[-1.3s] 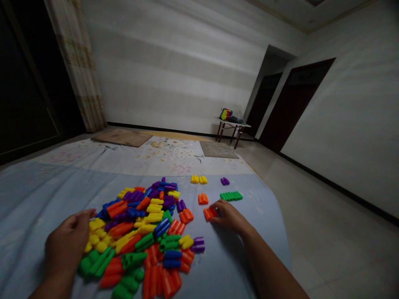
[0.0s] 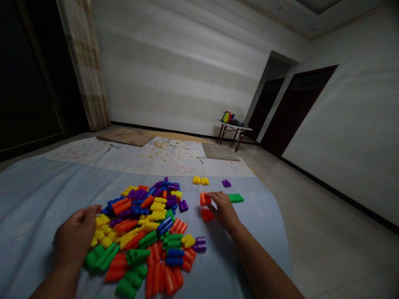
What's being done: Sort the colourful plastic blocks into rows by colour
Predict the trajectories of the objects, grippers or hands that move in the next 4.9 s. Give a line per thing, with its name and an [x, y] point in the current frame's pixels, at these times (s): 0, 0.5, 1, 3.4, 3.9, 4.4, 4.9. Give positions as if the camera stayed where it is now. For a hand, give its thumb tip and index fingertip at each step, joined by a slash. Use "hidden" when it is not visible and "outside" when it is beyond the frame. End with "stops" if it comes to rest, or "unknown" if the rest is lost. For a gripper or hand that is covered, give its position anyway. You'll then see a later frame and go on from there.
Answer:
purple two-tube block: [183, 205] [183, 205] [183, 205] [227, 187] stops
right hand: [207, 205]/[204, 198] [215, 203]/[212, 198] [206, 205]/[201, 201] [232, 185]/[230, 182] [229, 186]/[225, 181] [227, 187]/[228, 186] [195, 218]/[187, 212]

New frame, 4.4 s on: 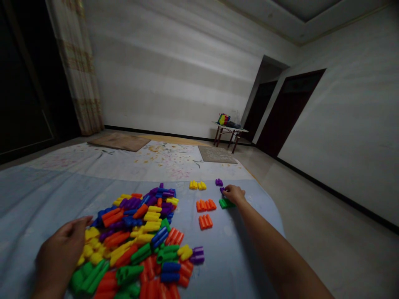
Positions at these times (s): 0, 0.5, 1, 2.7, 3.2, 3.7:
orange three-tube block: [175, 238] [175, 238] [179, 231] [216, 220] stops
purple two-tube block: [198, 255] [198, 255] [198, 255] [198, 252] [214, 211] [218, 189]
right hand: [225, 191]/[226, 189] [193, 225]/[184, 220] [186, 240]/[180, 222] [205, 260]/[198, 244] [216, 219]/[214, 209] [217, 192]/[220, 190]

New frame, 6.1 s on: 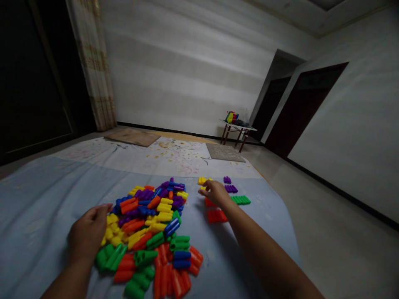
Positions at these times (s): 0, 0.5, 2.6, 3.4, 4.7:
green tube block: [180, 243] [179, 244] [235, 199] hidden [234, 200]
orange two-tube block: [195, 260] [195, 260] [195, 260] [195, 260] [196, 230]
right hand: [200, 193]/[202, 188] [186, 253]/[186, 241] [241, 203]/[231, 191] [221, 208]/[212, 200] [194, 241]/[194, 223]

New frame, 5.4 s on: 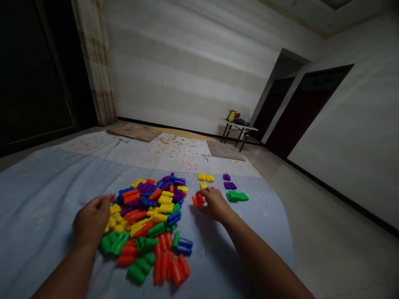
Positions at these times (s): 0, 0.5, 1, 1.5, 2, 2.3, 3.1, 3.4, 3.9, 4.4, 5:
yellow two-tube block: [183, 189] [183, 189] [183, 189] [194, 198] [189, 216] [189, 217] [195, 175] [196, 176] hidden hidden [197, 177]
purple two-tube block: hidden hidden hidden [179, 183] [179, 183] [179, 183] [179, 183] [179, 183] [178, 184] [188, 184] [177, 195]
blue two-tube block: hidden hidden hidden hidden hidden hidden hidden hidden [173, 182] [182, 189] [165, 202]
left hand: [110, 197]/[113, 198] [110, 198]/[114, 198] [110, 197]/[114, 198] [110, 197]/[113, 198] [110, 198]/[114, 198] [110, 198]/[113, 198] [110, 198]/[114, 199] [110, 198]/[116, 199] [110, 197]/[115, 199] [111, 198]/[115, 198] [155, 204]/[155, 194]
right hand: [199, 207]/[197, 195] [198, 201]/[198, 194] [187, 196]/[187, 188] [200, 198]/[197, 197] [196, 213]/[195, 205] [189, 226]/[189, 212] [198, 178]/[194, 172] [198, 179]/[195, 173] [183, 186]/[180, 181] [193, 181]/[189, 179] [179, 192]/[176, 192]

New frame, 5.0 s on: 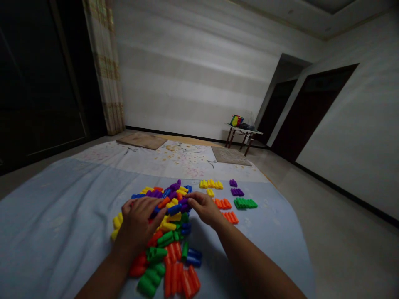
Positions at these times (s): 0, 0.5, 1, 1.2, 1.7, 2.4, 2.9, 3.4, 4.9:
purple two-tube block: [185, 203] [199, 221] [200, 223] [204, 213] [200, 223] [244, 183] [237, 183] stops
blue two-tube block: [174, 209] [169, 213] [168, 213] [168, 213] [167, 212] [167, 213] [167, 213] [170, 213] [227, 226]
left hand: [164, 212]/[164, 202] [168, 214]/[166, 213] [167, 214]/[165, 213] [167, 214]/[165, 212] [168, 215]/[164, 213] [167, 216]/[164, 212] [166, 216]/[164, 212] [167, 213]/[166, 211] [150, 208]/[148, 208]
right hand: [187, 200]/[184, 200] [201, 214]/[195, 213] [201, 233]/[198, 218] [207, 220]/[201, 205] [206, 231]/[197, 216] [246, 187]/[242, 180] [242, 184]/[238, 177] [199, 206]/[193, 198] [231, 237]/[222, 222]

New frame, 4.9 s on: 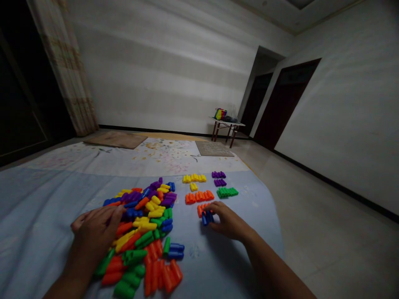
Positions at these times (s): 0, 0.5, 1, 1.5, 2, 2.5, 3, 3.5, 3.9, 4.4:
blue two-tube block: [208, 218] [205, 230] stops
blue two-tube block: [176, 251] [176, 251] [176, 251] [179, 248] [182, 248] [207, 253] stops
left hand: [124, 213]/[123, 213] [104, 212]/[108, 214] [78, 216]/[87, 213] [76, 218]/[88, 216] [82, 219]/[91, 216] unknown
right hand: [212, 226]/[203, 214] [210, 239]/[202, 221] [200, 238]/[194, 223] [184, 259]/[172, 246] [183, 264]/[178, 242] [218, 266]/[200, 255] [216, 263]/[203, 251] [214, 204]/[212, 203] [216, 203]/[214, 201] [222, 203]/[219, 200]

